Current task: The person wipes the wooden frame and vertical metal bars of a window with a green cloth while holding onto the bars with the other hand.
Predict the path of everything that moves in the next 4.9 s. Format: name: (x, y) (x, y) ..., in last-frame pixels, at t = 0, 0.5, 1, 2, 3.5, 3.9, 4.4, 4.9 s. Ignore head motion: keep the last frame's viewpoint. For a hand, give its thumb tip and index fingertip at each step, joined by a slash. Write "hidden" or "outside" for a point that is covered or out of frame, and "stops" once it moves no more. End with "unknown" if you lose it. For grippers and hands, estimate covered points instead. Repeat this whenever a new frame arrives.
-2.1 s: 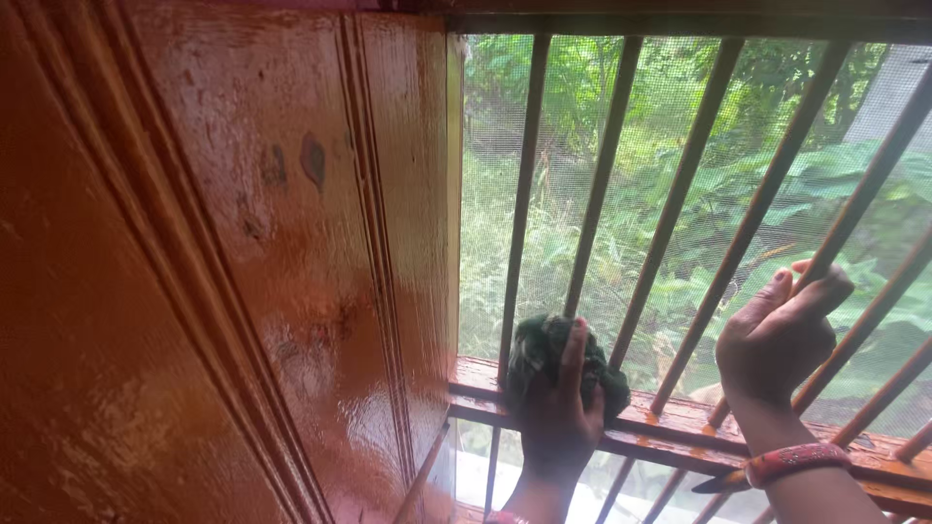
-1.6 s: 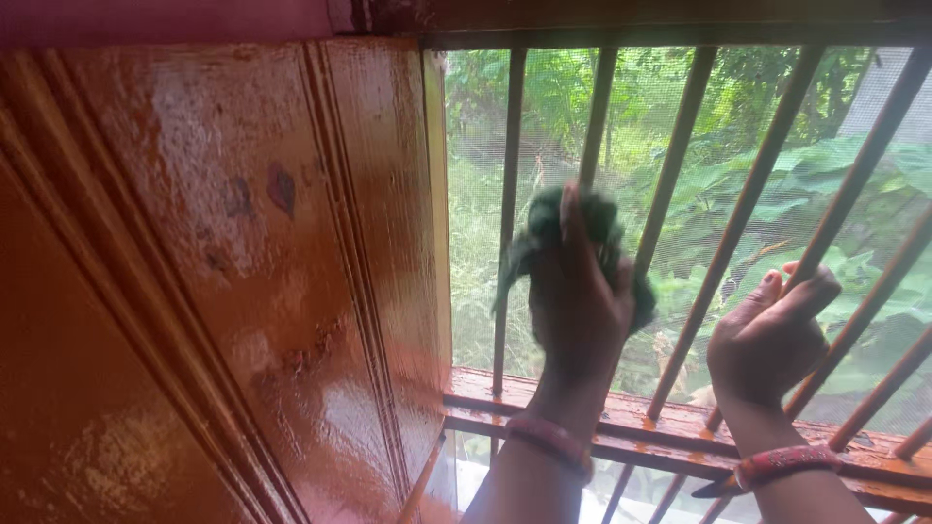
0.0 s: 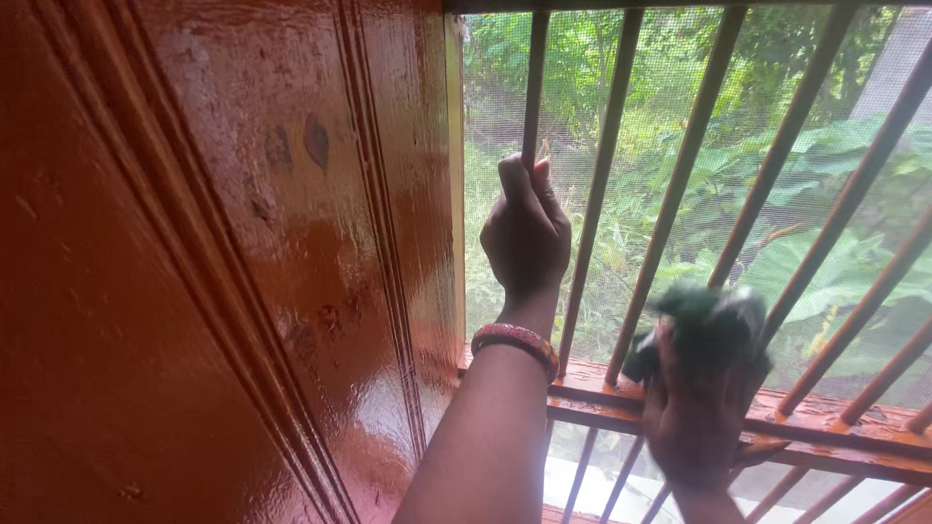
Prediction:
dark green cloth: (702, 338) (871, 108) (838, 306) (903, 128) (742, 88) (655, 376) (652, 295) (735, 426)
right hand: (648, 377)/(659, 331) (784, 125)/(793, 92) (823, 292)/(833, 270) (795, 177)/(878, 112) (701, 99)/(688, 34) (617, 406)/(609, 365) (605, 309)/(619, 266) (734, 457)/(716, 411)

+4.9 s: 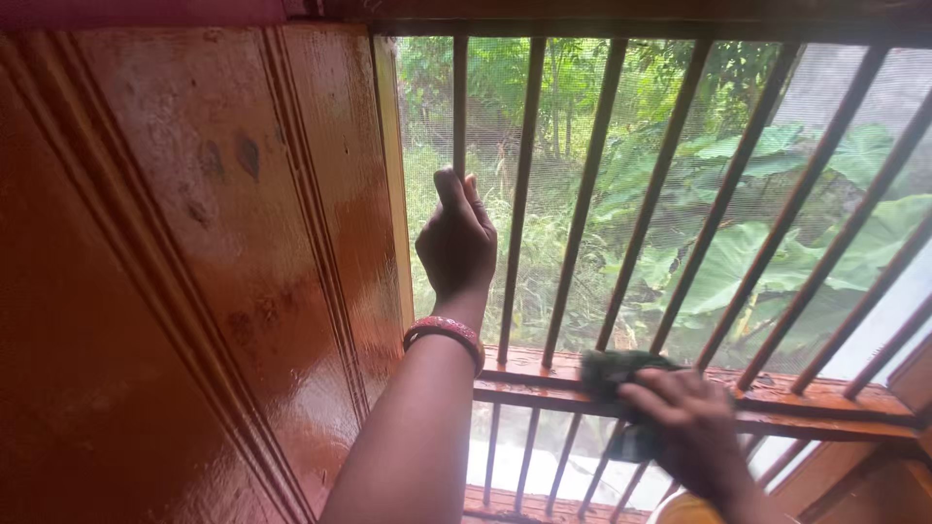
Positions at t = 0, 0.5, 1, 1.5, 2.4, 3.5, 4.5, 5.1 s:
dark green cloth: (641, 396) (685, 399) (659, 401) (730, 155) (690, 163) (562, 345) (557, 309) (512, 280)
left hand: (468, 180)/(458, 186) (463, 235)/(465, 240) (464, 242)/(467, 245) (459, 243)/(457, 242) (461, 242)/(455, 240) (461, 243)/(455, 242) (463, 245)/(457, 243) (468, 251)/(454, 251)
right hand: (640, 423)/(626, 384) (634, 414)/(631, 381) (646, 417)/(661, 389) (657, 168)/(681, 125) (626, 237)/(641, 201) (537, 373)/(506, 340) (532, 321)/(528, 285) (474, 310)/(476, 272)

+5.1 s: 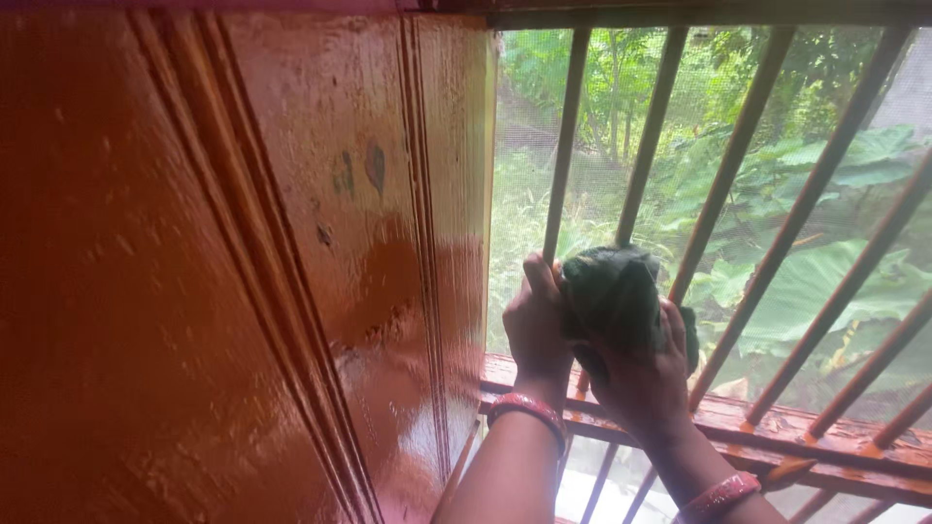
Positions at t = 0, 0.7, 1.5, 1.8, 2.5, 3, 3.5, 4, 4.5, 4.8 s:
dark green cloth: (619, 306) outside outside (851, 95) outside (788, 106) (749, 167) (707, 345) (718, 308) (706, 357)
left hand: (560, 267)/(544, 266) (583, 169)/(575, 174) stops
right hand: (570, 337)/(575, 294) (911, 244)/outside outside (783, 122)/(832, 60) (866, 53)/outside (719, 117)/(772, 27) (667, 218)/(709, 141) (674, 341)/(687, 316) (662, 322)/(667, 274) (685, 373)/(695, 347)

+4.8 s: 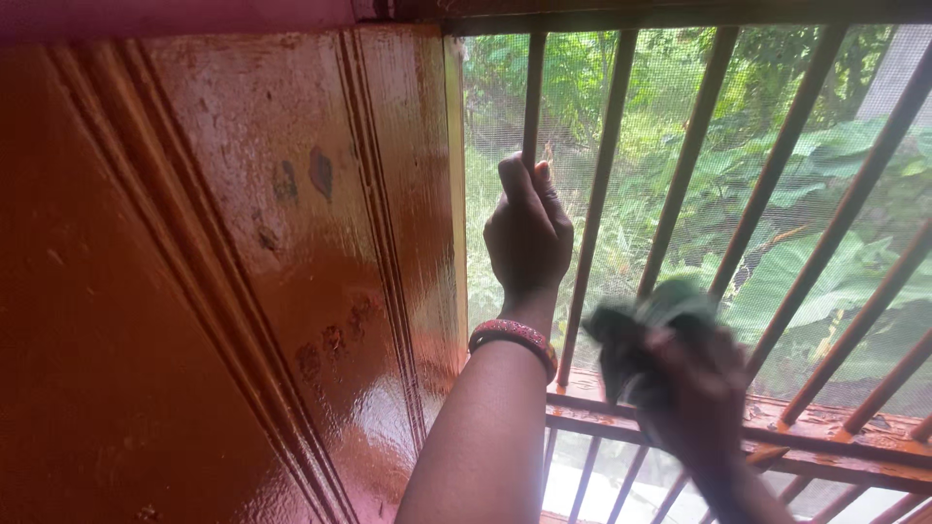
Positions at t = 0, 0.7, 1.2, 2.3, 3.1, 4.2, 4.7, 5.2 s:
dark green cloth: (658, 342) (687, 368) (671, 197) (641, 372) (754, 326) (767, 356) (654, 276) (627, 372)
right hand: (640, 358)/(647, 333) (641, 397)/(659, 354) (598, 232)/(619, 166) (603, 393)/(585, 357) (701, 320)/(740, 278) (740, 386)/(793, 329) (597, 289)/(605, 248) (600, 381)/(603, 368)

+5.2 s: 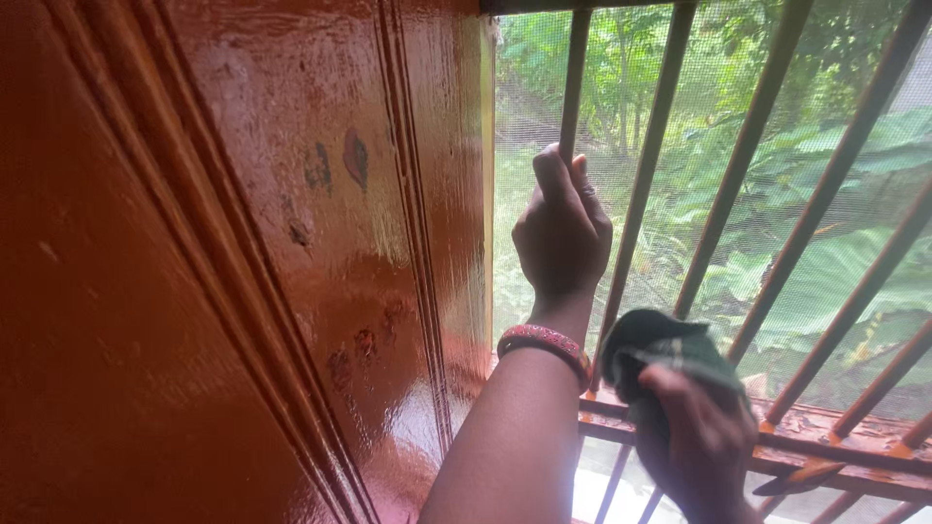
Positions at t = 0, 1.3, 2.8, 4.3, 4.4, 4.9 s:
dark green cloth: (670, 376) (559, 478) (530, 302) (554, 208) (561, 150) (552, 284)
left hand: (577, 159)/(564, 156) (486, 446)/(527, 403) (567, 325)/(527, 294) (613, 230)/(566, 199) (616, 189)/(567, 147) (595, 308)/(561, 274)
right hand: (639, 385)/(643, 372) (839, 274)/(883, 238) (863, 240)/(864, 230) (872, 242)/(870, 238) stops

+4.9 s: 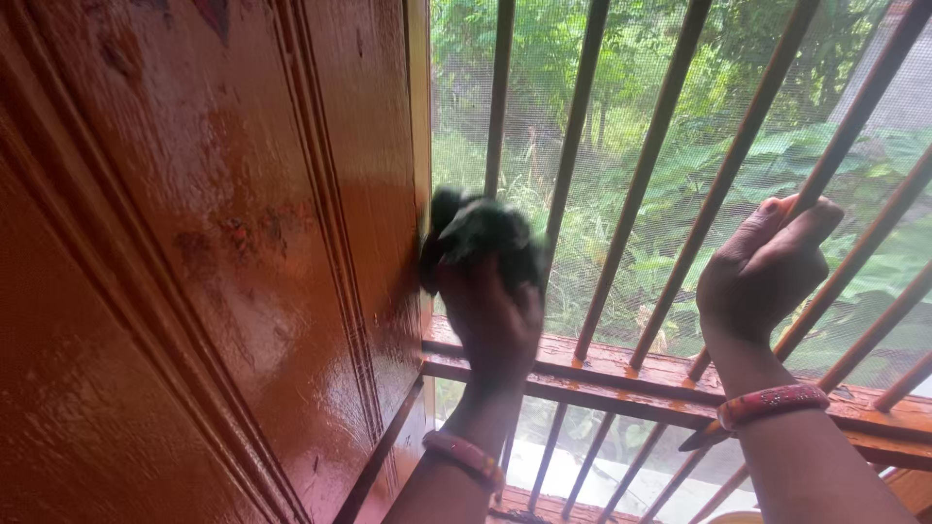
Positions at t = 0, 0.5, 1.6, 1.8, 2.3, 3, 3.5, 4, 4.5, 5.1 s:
dark green cloth: (484, 245) (534, 291) (589, 196) (573, 276) (476, 186) (475, 165) (487, 236) (577, 233) (459, 347) (527, 362)
left hand: (525, 271)/(492, 235) (604, 310)/(583, 270) (665, 225)/(661, 183) (634, 303)/(634, 285) (522, 210)/(491, 170) (530, 174)/(487, 146) (539, 247)/(523, 211) (633, 246)/(639, 212) (523, 346)/(518, 320) (569, 397)/(580, 360)
right hand: (778, 216)/(777, 212) (773, 215)/(775, 214) (768, 228)/(773, 217) (764, 227)/(770, 216) (764, 233)/(773, 218) (762, 229)/(768, 217) (753, 231)/(765, 216) (750, 237)/(768, 214) stops

